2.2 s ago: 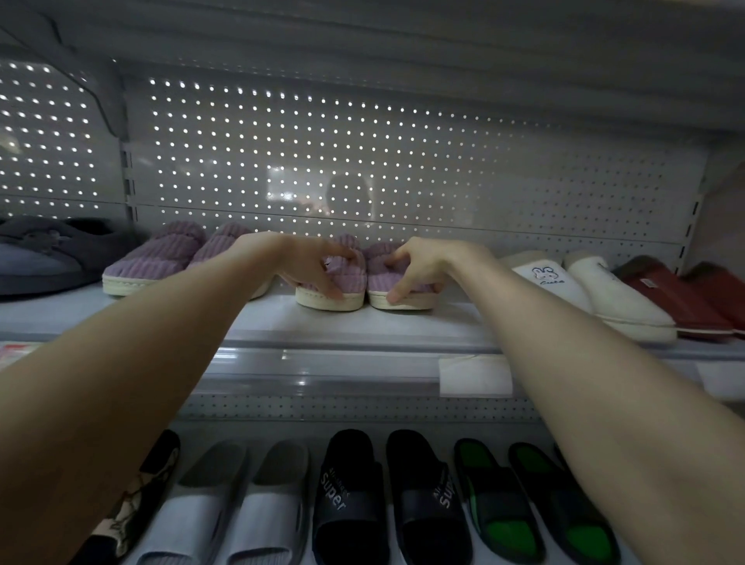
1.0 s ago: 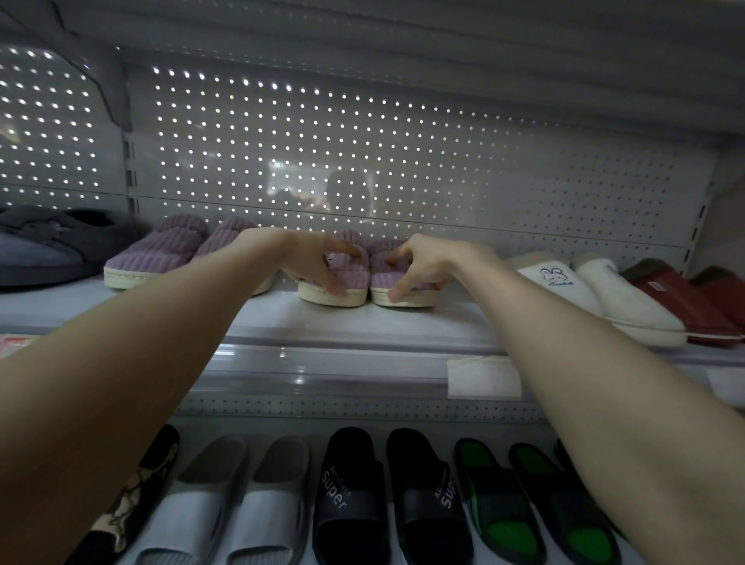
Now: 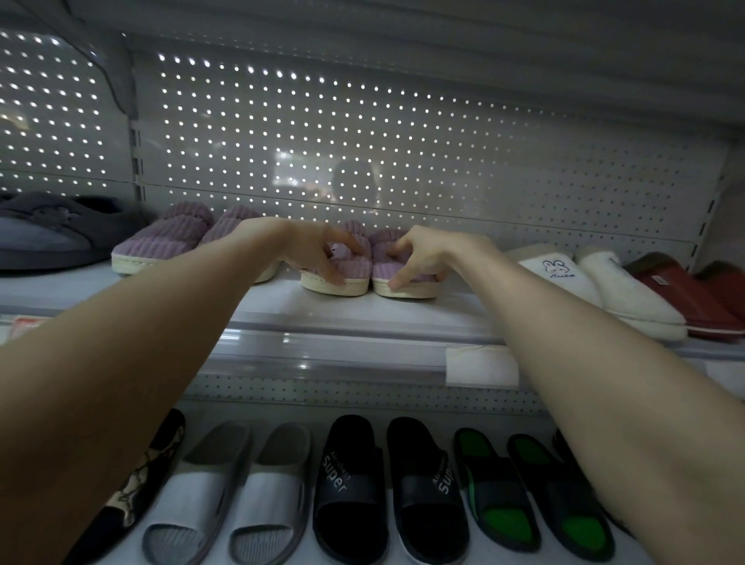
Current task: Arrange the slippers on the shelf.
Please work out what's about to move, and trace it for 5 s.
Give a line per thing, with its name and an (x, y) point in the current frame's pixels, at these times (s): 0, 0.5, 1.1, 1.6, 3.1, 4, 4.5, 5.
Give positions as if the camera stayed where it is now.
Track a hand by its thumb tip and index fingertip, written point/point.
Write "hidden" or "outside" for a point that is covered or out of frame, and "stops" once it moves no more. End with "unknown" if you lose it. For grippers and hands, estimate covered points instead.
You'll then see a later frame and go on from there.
purple ribbed slipper: (402, 268) (409, 254) stops
white slipper with bunny print: (558, 274) (558, 274) (558, 274) (552, 295) (504, 279) (503, 277) (510, 276) (518, 268)
white slipper with bunny print: (630, 295) (630, 295) (630, 295) (633, 300) (572, 283) (578, 282) (594, 282) (646, 269)
left hand: (342, 283)/(359, 250) (357, 267)/(373, 239) (507, 274)/(500, 232) (593, 317)/(570, 270) (532, 295)/(521, 258) (528, 295)/(520, 259) (534, 290)/(523, 263) (618, 290)/(598, 262)
right hand: (385, 286)/(386, 247) (420, 273)/(414, 237) (601, 277)/(578, 239) (658, 319)/(618, 272) (574, 300)/(542, 254) (572, 299)/(540, 253) (580, 295)/(550, 253) (688, 293)/(656, 264)

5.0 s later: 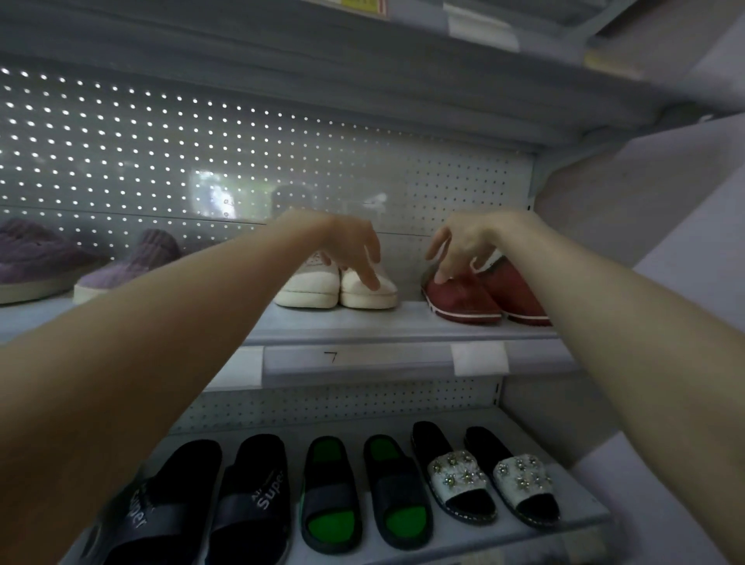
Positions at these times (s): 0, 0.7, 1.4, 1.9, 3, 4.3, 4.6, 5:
red slipper: (459, 295) (472, 296) (471, 299) (463, 295) (445, 290) (438, 287) stops
red slipper: (516, 294) (524, 295) (519, 295) (507, 292) (488, 288) stops
left hand: (379, 285)/(378, 261) (480, 313)/(471, 286) (484, 313)/(478, 279) (478, 309)/(472, 276) (462, 302)/(457, 269) (454, 299)/(451, 268) (456, 292)/(443, 277) (458, 300)/(450, 283)
right hand: (438, 283)/(427, 260) (525, 308)/(512, 279) (534, 309)/(506, 275) (521, 311)/(490, 274) (497, 303)/(474, 270) (496, 298)/(474, 271) (500, 292)/(481, 271) (502, 303)/(487, 280)

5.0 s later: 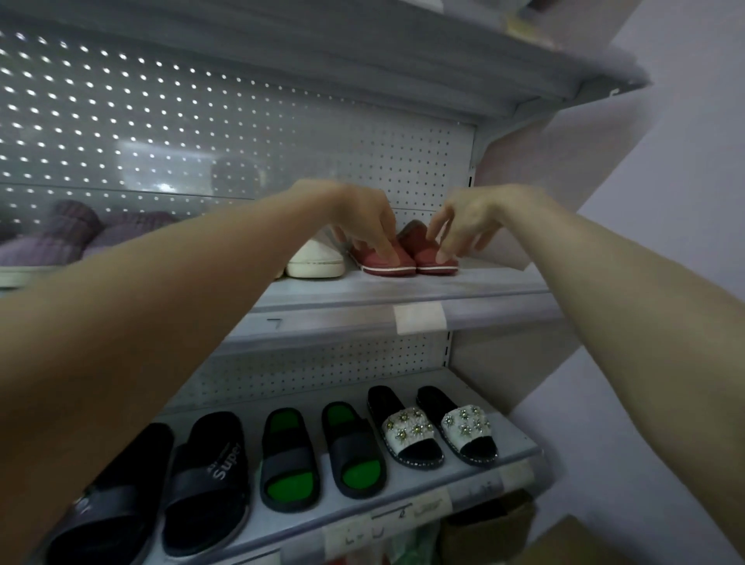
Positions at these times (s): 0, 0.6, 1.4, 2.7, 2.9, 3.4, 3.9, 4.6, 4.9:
black slide with studded white strap: (406, 428) (406, 428) (410, 425) (413, 415) (413, 412) (412, 409) (411, 408) (390, 408) (390, 408)
black slide with studded white strap: (462, 424) (462, 424) (456, 424) (443, 412) (442, 409) (441, 407) stops
left hand: (398, 263)/(392, 248) (368, 387)/(373, 350) (415, 455)/(407, 403) (421, 451)/(415, 396) (421, 447)/(414, 393) (419, 442)/(413, 390) (410, 431)/(406, 390) (311, 463)/(308, 413) (296, 468)/(296, 415)
right hand: (439, 264)/(427, 244) (420, 393)/(408, 363) (460, 447)/(456, 407) (447, 427)/(437, 391) (445, 423)/(435, 388) (444, 421)/(435, 385) (439, 409)/(432, 377) (359, 449)/(354, 411) (352, 461)/(342, 414)

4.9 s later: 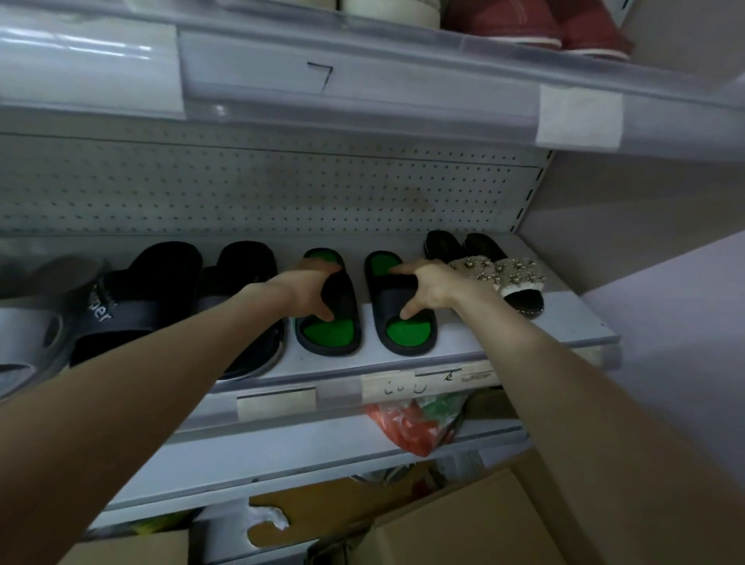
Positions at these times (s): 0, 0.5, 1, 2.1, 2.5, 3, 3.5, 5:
black slide with green insole: (327, 302) (340, 293) (345, 287) (346, 285) (327, 288) stops
black slide with green insole: (399, 302) (396, 290) (394, 283) (395, 282) stops
black Super slide: (137, 303) (137, 303) (137, 303) (137, 303) (137, 303) (137, 303) (177, 312) (194, 292)
black Super slide: (244, 309) (244, 309) (244, 309) (244, 309) (244, 309) (244, 309) (155, 319) (223, 287)
left hand: (335, 315)/(337, 258) (345, 306)/(347, 259) (352, 300)/(353, 270) (354, 297)/(354, 269) (326, 284)/(324, 238) (180, 310)/(183, 250) (124, 333)/(132, 260) (162, 300)/(170, 243)
right hand: (400, 318)/(392, 266) (396, 303)/(389, 255) (399, 297)/(387, 251) (401, 293)/(389, 249) (374, 272)/(372, 233) (251, 300)/(264, 259) (223, 328)/(224, 255) (244, 301)/(244, 237)

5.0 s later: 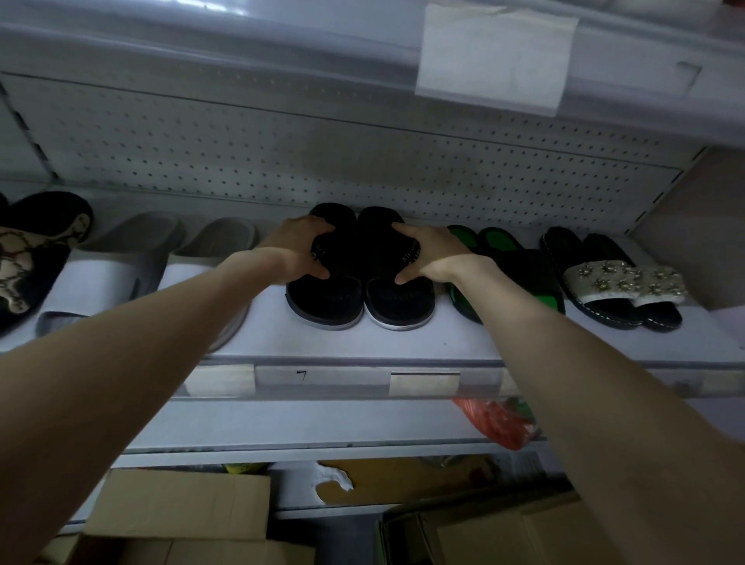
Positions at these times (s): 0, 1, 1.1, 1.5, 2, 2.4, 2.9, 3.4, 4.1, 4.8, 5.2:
black Super slide: (328, 266) (327, 259) (328, 258) (317, 249) stops
black Super slide: (393, 268) (391, 261) (392, 260) (379, 259) stops
light gray slide: (107, 274) (107, 274) (107, 274) (107, 274) (107, 274) (124, 284) (146, 280) (157, 269) (163, 259) (166, 254) (164, 253)
light gray slide: (204, 263) (204, 263) (204, 263) (204, 263) (204, 263) (211, 287) (212, 286) (217, 270) (227, 260) stops
left hand: (327, 273)/(332, 218) (327, 263)/(331, 213) (327, 261)/(330, 214) (293, 262)/(297, 216) (123, 296)/(126, 247) (62, 318)/(81, 240) (86, 308)/(110, 255) (110, 294)/(128, 236) (130, 279)/(142, 223) (138, 274)/(152, 221) (140, 273)/(153, 219)
right hand: (396, 282)/(394, 218) (394, 274)/(395, 213) (396, 271)/(397, 214) (371, 264)/(377, 218) (226, 286)/(248, 246) (165, 313)/(183, 241) (164, 321)/(186, 252) (176, 301)/(193, 238) (197, 288)/(210, 229) (201, 282)/(210, 223) (199, 282)/(211, 222)

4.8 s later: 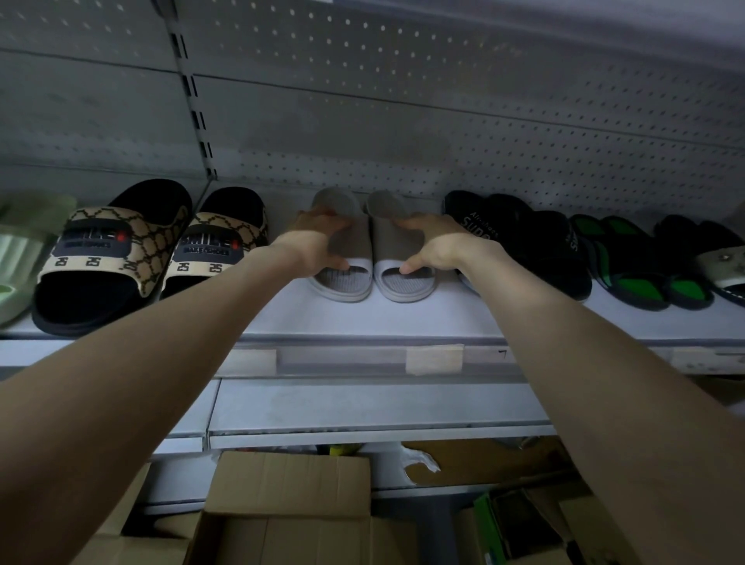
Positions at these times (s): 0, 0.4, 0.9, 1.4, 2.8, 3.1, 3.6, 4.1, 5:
light gray slide: (341, 245) (341, 244) (341, 244) (336, 223) stops
black slide with beige patterned strap: (111, 255) (111, 255) (111, 255) (111, 255) (103, 254) (105, 252) (122, 243) (136, 237) (142, 229)
black slide with beige patterned strap: (215, 243) (215, 243) (215, 243) (215, 243) (234, 259) (237, 255) (241, 249) (247, 242) (249, 234)
left hand: (348, 263)/(348, 214) (347, 262)/(348, 212) (346, 257)/(346, 213) (304, 245)/(306, 197) (82, 275)/(113, 198) (86, 271)/(119, 199) (109, 257)/(134, 189) (124, 254)/(146, 187) (131, 243)/(151, 178)
right hand: (401, 270)/(396, 215) (399, 270)/(396, 214) (401, 267)/(398, 213) (375, 241)/(381, 210) (186, 278)/(198, 206) (191, 273)/(202, 203) (198, 261)/(207, 195) (205, 253)/(214, 189) (207, 246)/(216, 182)

